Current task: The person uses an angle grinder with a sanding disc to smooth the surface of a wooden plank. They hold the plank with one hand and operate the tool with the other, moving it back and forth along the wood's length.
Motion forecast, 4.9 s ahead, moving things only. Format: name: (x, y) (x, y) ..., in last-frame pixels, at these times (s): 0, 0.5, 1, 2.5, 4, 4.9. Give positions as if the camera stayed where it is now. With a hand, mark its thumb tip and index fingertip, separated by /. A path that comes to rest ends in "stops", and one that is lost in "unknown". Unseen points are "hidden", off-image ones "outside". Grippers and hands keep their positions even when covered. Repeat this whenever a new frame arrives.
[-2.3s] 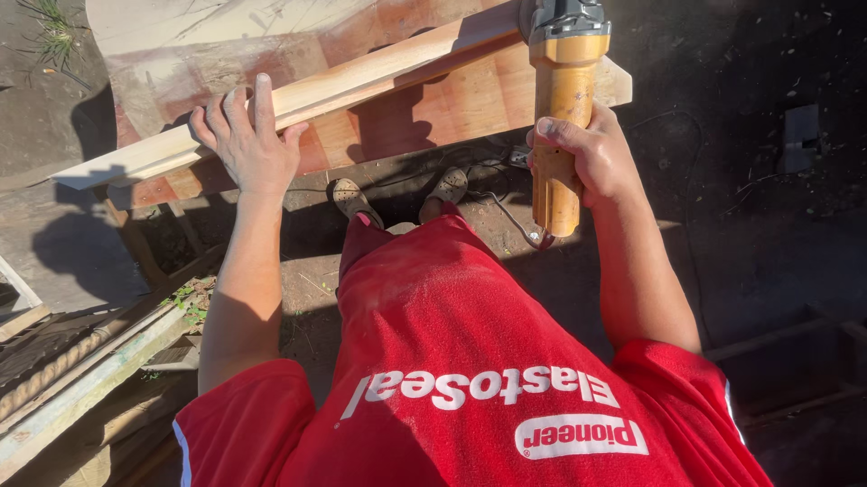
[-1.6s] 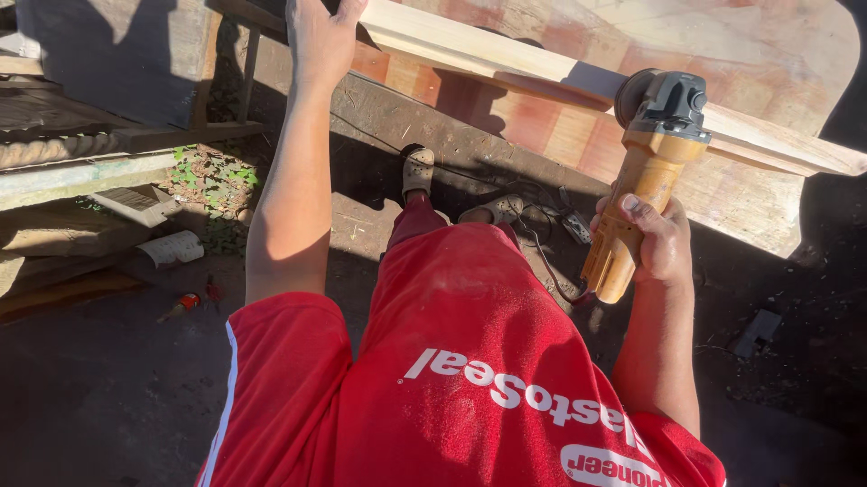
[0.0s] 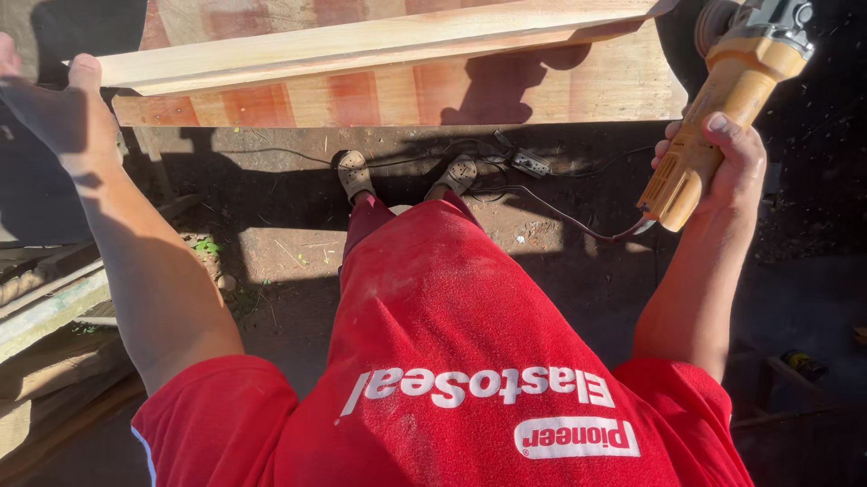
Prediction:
yellow angle grinder: (725, 101) (720, 204) (709, 202) (282, 221) (247, 215) (415, 182)
long wooden plank: (373, 45) hidden hidden (307, 77) stops
right hand: (709, 125)/(691, 112) (714, 222)/(689, 200) (700, 225)/(677, 198) (277, 275)/(277, 238) (247, 268)/(248, 233) (404, 225)/(408, 195)

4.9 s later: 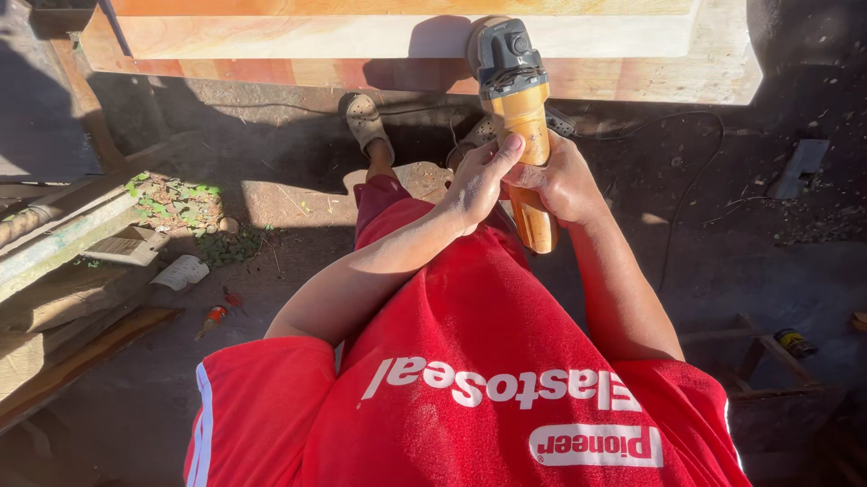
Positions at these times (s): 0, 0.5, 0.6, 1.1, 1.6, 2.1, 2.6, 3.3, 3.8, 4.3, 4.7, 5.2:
yellow angle grinder: (518, 124) (620, 124) (592, 124) (656, 111) (633, 109) (616, 127) (620, 122) (637, 117) (614, 110) (567, 126) (432, 153) (392, 145)
left hand: (515, 138)/(535, 147) (612, 131)/(613, 144) (586, 138)/(592, 146) (643, 122)/(645, 137) (629, 121)/(633, 131) (618, 134)/(619, 139) (625, 131)/(624, 135) (637, 119)/(634, 129) (612, 115)/(614, 123) (566, 142)/(579, 145) (431, 167)/(458, 157) (385, 162)/(421, 157)
right hand: (505, 171)/(507, 139) (592, 164)/(592, 136) (572, 173)/(574, 140) (641, 153)/(639, 119) (625, 157)/(628, 124) (609, 167)/(615, 133) (608, 163)/(613, 134) (627, 150)/(628, 120) (602, 152)/(607, 117) (554, 174)/(551, 146) (425, 204)/(421, 171) (385, 201)/(384, 164)

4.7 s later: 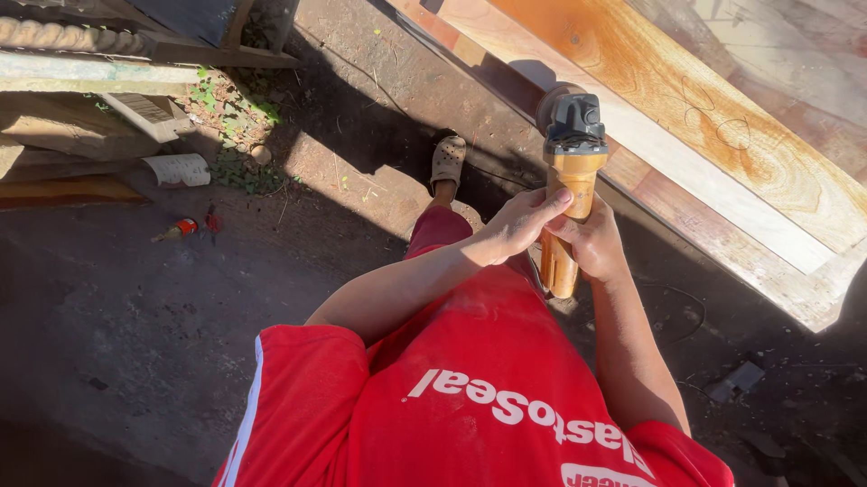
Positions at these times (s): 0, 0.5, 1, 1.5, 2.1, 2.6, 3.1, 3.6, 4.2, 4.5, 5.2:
yellow angle grinder: (570, 183) (548, 157) (619, 198) (685, 237) (642, 201) (721, 257) (695, 247) (686, 241) (658, 223) (703, 254) (556, 179)
left hand: (564, 192)/(574, 198) (534, 166)/(550, 180) (610, 206)/(614, 221) (684, 242)/(674, 260) (630, 212)/(627, 226) (709, 263)/(688, 274) (684, 249)/(672, 258) (682, 252)/(671, 261) (656, 239)/(646, 245) (694, 264)/(678, 269) (549, 189)/(559, 200)
right hand: (549, 217)/(552, 191) (525, 195)/(534, 167) (593, 227)/(603, 204) (661, 265)/(666, 240) (620, 234)/(632, 213) (690, 277)/(695, 257) (671, 269)/(681, 249) (656, 270)/(670, 255) (634, 256)/(649, 238) (670, 279)/(673, 256) (532, 213)/(539, 185)

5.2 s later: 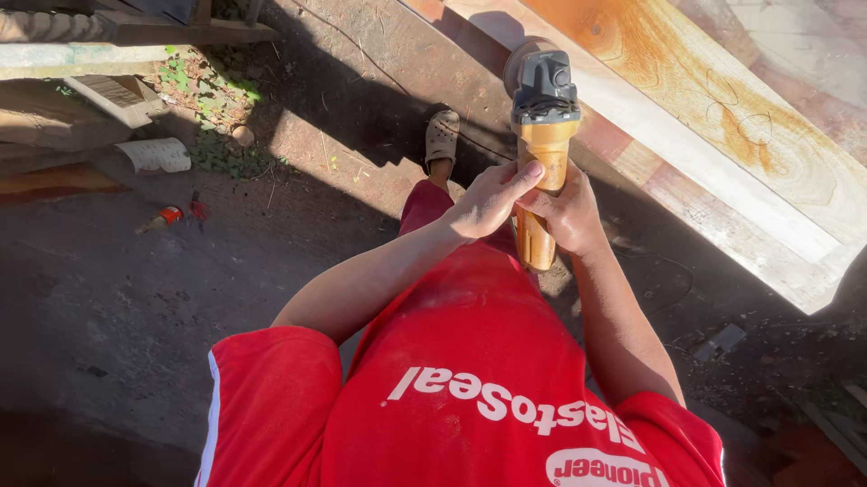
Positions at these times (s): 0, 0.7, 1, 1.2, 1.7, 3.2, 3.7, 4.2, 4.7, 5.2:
yellow angle grinder: (542, 152) (513, 137) (502, 125) (543, 149) (634, 193) (753, 244) (714, 220) (666, 191) (719, 226) (708, 212)
left hand: (535, 163)/(547, 173) (504, 157)/(523, 161) (486, 138)/(509, 146) (527, 159)/(543, 168) (625, 196)/(625, 209) (737, 248)/(715, 253) (702, 231)/(690, 238) (653, 202)/(650, 210) (715, 231)/(697, 240) (698, 223)/(685, 235)
right hand: (517, 191)/(524, 160) (489, 188)/(499, 150) (485, 172)/(502, 143) (523, 190)/(539, 161) (616, 223)/(629, 194) (727, 268)/(733, 243) (681, 249)/(687, 224) (641, 224)/(651, 197) (690, 249)/(700, 222) (678, 243)/(689, 217)

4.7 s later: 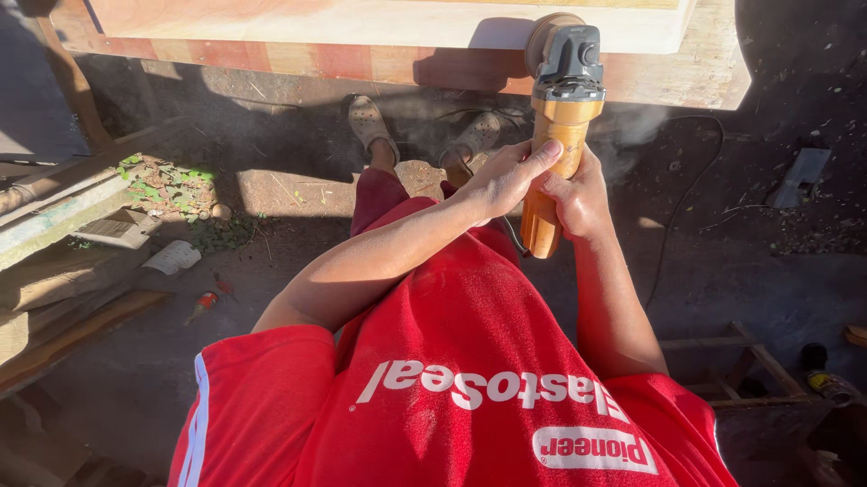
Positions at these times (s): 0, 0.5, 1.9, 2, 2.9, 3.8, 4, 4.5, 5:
yellow angle grinder: (558, 130) (537, 121) (584, 122) (608, 133) (293, 159) (287, 148) (344, 146) (440, 142) (360, 141)
left hand: (550, 140)/(561, 148) (527, 140)/(543, 151) (580, 136)/(585, 142) (600, 140)/(600, 147) (297, 176)/(338, 167) (291, 168)/(333, 158) (345, 168)/(382, 158) (438, 157)/(465, 152) (356, 160)/(393, 152)
right hand: (532, 171)/(537, 135) (513, 171)/(520, 137) (566, 167)/(567, 138) (580, 169)/(581, 139) (288, 216)/(289, 178) (284, 206)/(286, 161) (331, 207)/(334, 160) (426, 192)/(433, 151) (357, 196)/(360, 153)

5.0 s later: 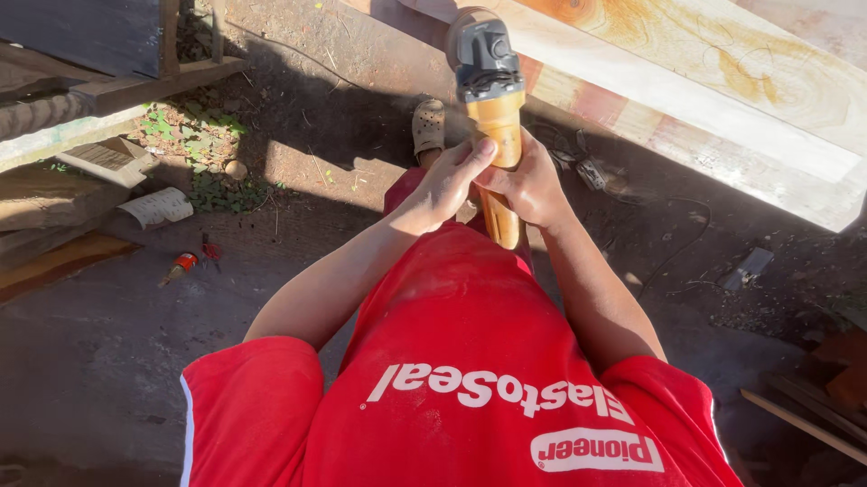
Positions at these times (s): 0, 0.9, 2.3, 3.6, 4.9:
yellow angle grinder: (493, 124) (498, 122) (569, 141) (722, 192) (696, 201)
long wooden plank: (657, 57) (657, 57) (657, 57) (619, 15) (628, 39)
left hand: (488, 142)/(510, 143) (498, 142)/(509, 145) (559, 160)/(570, 166) outside (489, 4)/outside
right hand: (479, 176)/(486, 136) (483, 170)/(484, 138) (544, 186)/(553, 152) (692, 205)/(688, 189) (676, 230)/(685, 203)

